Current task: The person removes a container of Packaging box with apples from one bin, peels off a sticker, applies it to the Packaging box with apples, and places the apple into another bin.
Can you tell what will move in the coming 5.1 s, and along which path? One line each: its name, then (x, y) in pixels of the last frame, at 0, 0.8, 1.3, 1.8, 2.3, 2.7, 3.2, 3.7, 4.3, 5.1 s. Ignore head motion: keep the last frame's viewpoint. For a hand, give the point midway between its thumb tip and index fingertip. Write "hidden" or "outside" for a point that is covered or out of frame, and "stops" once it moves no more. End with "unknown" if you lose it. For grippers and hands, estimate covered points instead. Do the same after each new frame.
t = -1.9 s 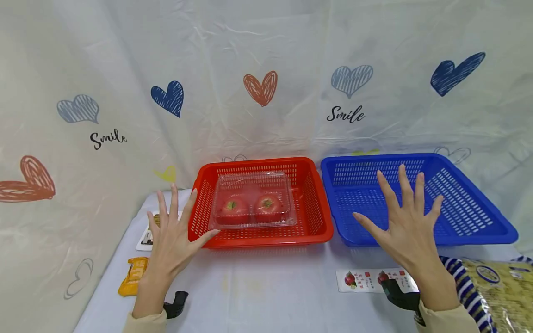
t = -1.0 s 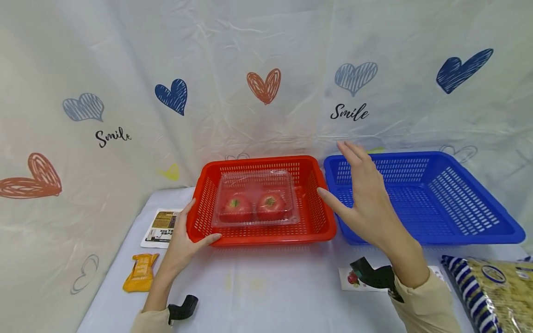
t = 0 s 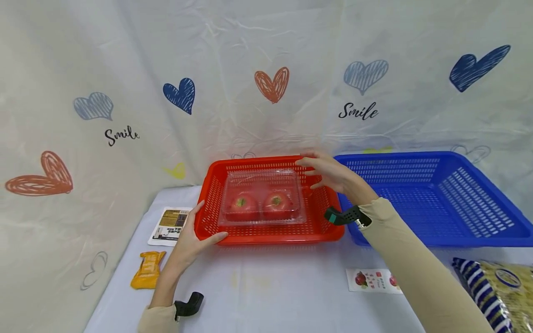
clear plastic box with two apples: (262, 197) (262, 197) (262, 197) (262, 197) (261, 197) (261, 198) (258, 197) (256, 195) (257, 195) (264, 186)
right hand: (305, 159) (298, 175) (296, 179) (296, 182) (296, 185) (295, 176) (291, 177) (284, 181) (286, 182) (295, 177)

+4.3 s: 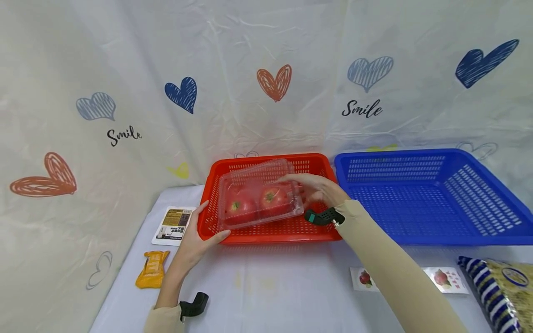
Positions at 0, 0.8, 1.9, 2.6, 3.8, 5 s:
clear plastic box with two apples: (260, 194) (267, 185) (263, 275) (274, 300) (280, 293) (280, 293)
right hand: (289, 181) (298, 176) (312, 248) (318, 284) (327, 277) (327, 281)

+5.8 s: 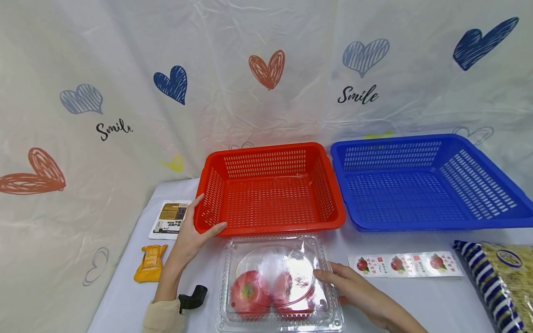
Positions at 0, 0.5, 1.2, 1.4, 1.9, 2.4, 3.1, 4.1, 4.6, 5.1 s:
white backing strip of apple stickers: (404, 265) (404, 265) (404, 265) (404, 265) (404, 265) (404, 265) (395, 268) (399, 268) (392, 272) (378, 264)
apple label sticker: (370, 265) (370, 265) (370, 265) (370, 265) (370, 265) (370, 265) (372, 260) (372, 260) (364, 262) (360, 240)
right hand: (324, 270) (328, 266) (362, 255) (369, 255) (376, 262) (395, 260) (399, 263) (399, 267) (390, 269) (372, 253)

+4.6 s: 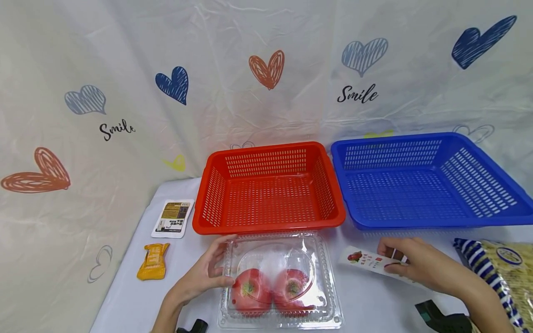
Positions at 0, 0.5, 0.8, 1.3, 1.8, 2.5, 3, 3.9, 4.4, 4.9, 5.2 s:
white backing strip of apple stickers: (388, 266) (370, 256) (354, 240) (338, 214) (327, 213) (297, 226) (293, 229) (292, 223) (289, 226) (290, 232) (288, 236)
apple label sticker: (364, 259) (359, 237) (348, 213) (342, 177) (331, 179) (306, 192) (298, 192) (291, 187) (287, 192) (290, 207) (290, 209)
left hand: (243, 256) (242, 255) (243, 256) (241, 256) (227, 250) (291, 222) (293, 217) (289, 214) stops
right hand: (390, 267) (371, 251) (356, 226) (340, 198) (328, 199) (301, 211) (296, 211) (307, 204) (296, 213) stops

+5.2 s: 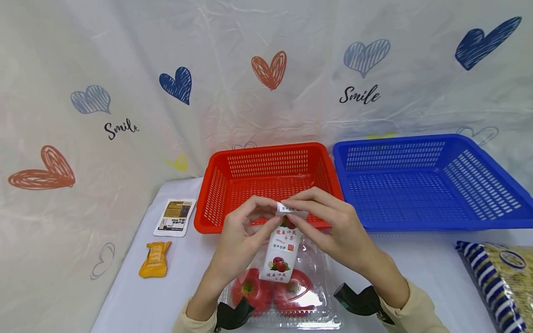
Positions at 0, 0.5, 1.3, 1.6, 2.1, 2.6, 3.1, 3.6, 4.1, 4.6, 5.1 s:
white backing strip of apple stickers: (286, 234) (280, 236) (278, 236) (278, 231) (267, 228) (253, 227) (211, 232) (189, 255) (190, 269) (195, 270) (198, 269)
apple label sticker: (290, 209) (283, 209) (284, 213) (278, 199) (288, 195) (286, 203) (294, 205) stops
left hand: (289, 216) (288, 216) (287, 218) (282, 220) (270, 221) (247, 221) (201, 233) (192, 256) (198, 266) (206, 266) (209, 264)
right hand: (295, 216) (291, 218) (295, 218) (300, 213) (309, 205) (312, 203) (320, 204) (321, 207) stops

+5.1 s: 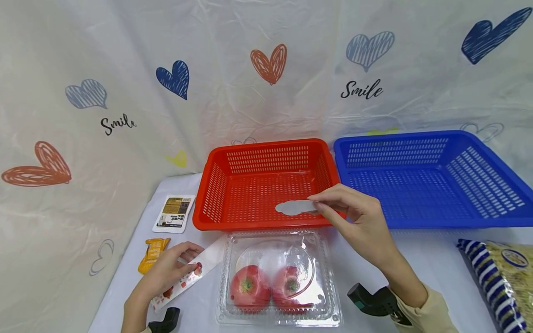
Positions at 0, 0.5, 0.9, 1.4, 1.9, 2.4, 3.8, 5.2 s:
white backing strip of apple stickers: (194, 272) (184, 276) stops
apple label sticker: (297, 206) (294, 210) (291, 211) (285, 221) (274, 225) (268, 226) (273, 260) (270, 270)
left hand: (208, 261) (203, 262) (214, 245) (269, 246) (269, 226) (265, 225) (271, 252) (270, 262)
right hand: (323, 208) (320, 209) (316, 210) (303, 223) (287, 241) (283, 251) (286, 252) (282, 261)

